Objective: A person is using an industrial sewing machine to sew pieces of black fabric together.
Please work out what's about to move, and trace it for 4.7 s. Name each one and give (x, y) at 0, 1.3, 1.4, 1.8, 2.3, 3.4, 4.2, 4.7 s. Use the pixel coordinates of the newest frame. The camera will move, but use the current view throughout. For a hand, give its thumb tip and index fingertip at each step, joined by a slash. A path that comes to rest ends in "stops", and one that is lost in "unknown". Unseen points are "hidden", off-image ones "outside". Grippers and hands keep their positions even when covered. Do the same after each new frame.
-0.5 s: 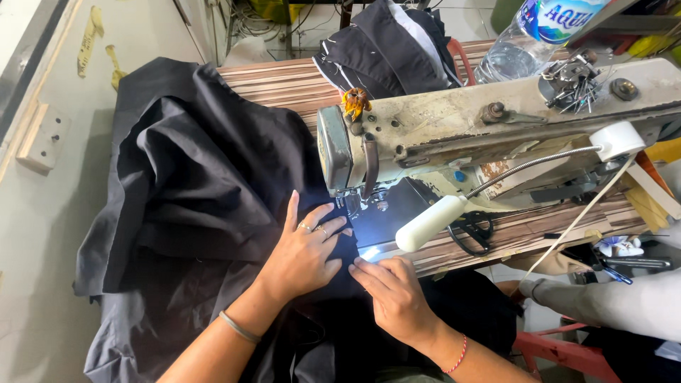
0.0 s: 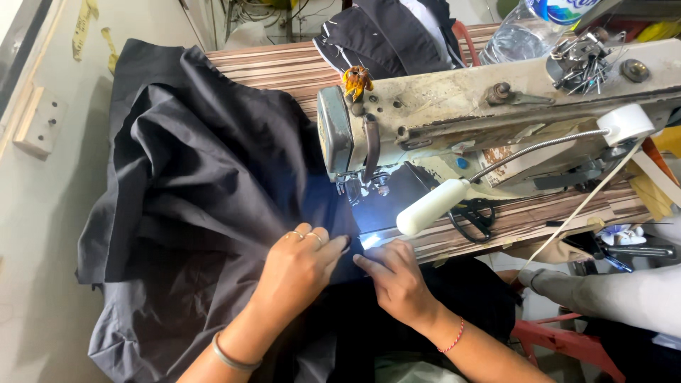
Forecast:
large black fabric piece: (213, 207) (206, 213) (206, 210) (208, 211) (209, 209) (200, 200) (212, 153) (240, 112)
left hand: (342, 246)/(330, 256) (357, 282)/(359, 263) (355, 280)/(360, 260) (342, 247)/(352, 235) (341, 225)/(346, 224) (328, 206)/(335, 199) (312, 203)/(332, 196) (302, 201)/(318, 193)
right hand: (374, 262)/(355, 259) (378, 232)/(351, 218) (379, 222)/(346, 209) (374, 213)/(347, 209) (374, 214)/(355, 220) (370, 207)/(345, 195) (560, 217)/(557, 194) (560, 204)/(566, 181)

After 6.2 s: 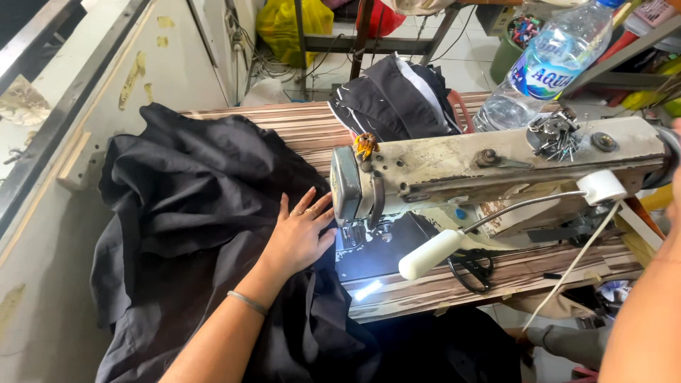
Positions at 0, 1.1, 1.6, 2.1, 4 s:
large black fabric piece: (213, 239) (195, 205) (215, 187) (233, 171) (239, 175)
sewing machine handwheel: (668, 155) (652, 153) (646, 160) (680, 143) (648, 155)
left hand: (335, 231)/(341, 208) (310, 230)/(308, 200) unknown
right hand: (661, 127)/(647, 121) (668, 134)/(659, 122) outside outside outside

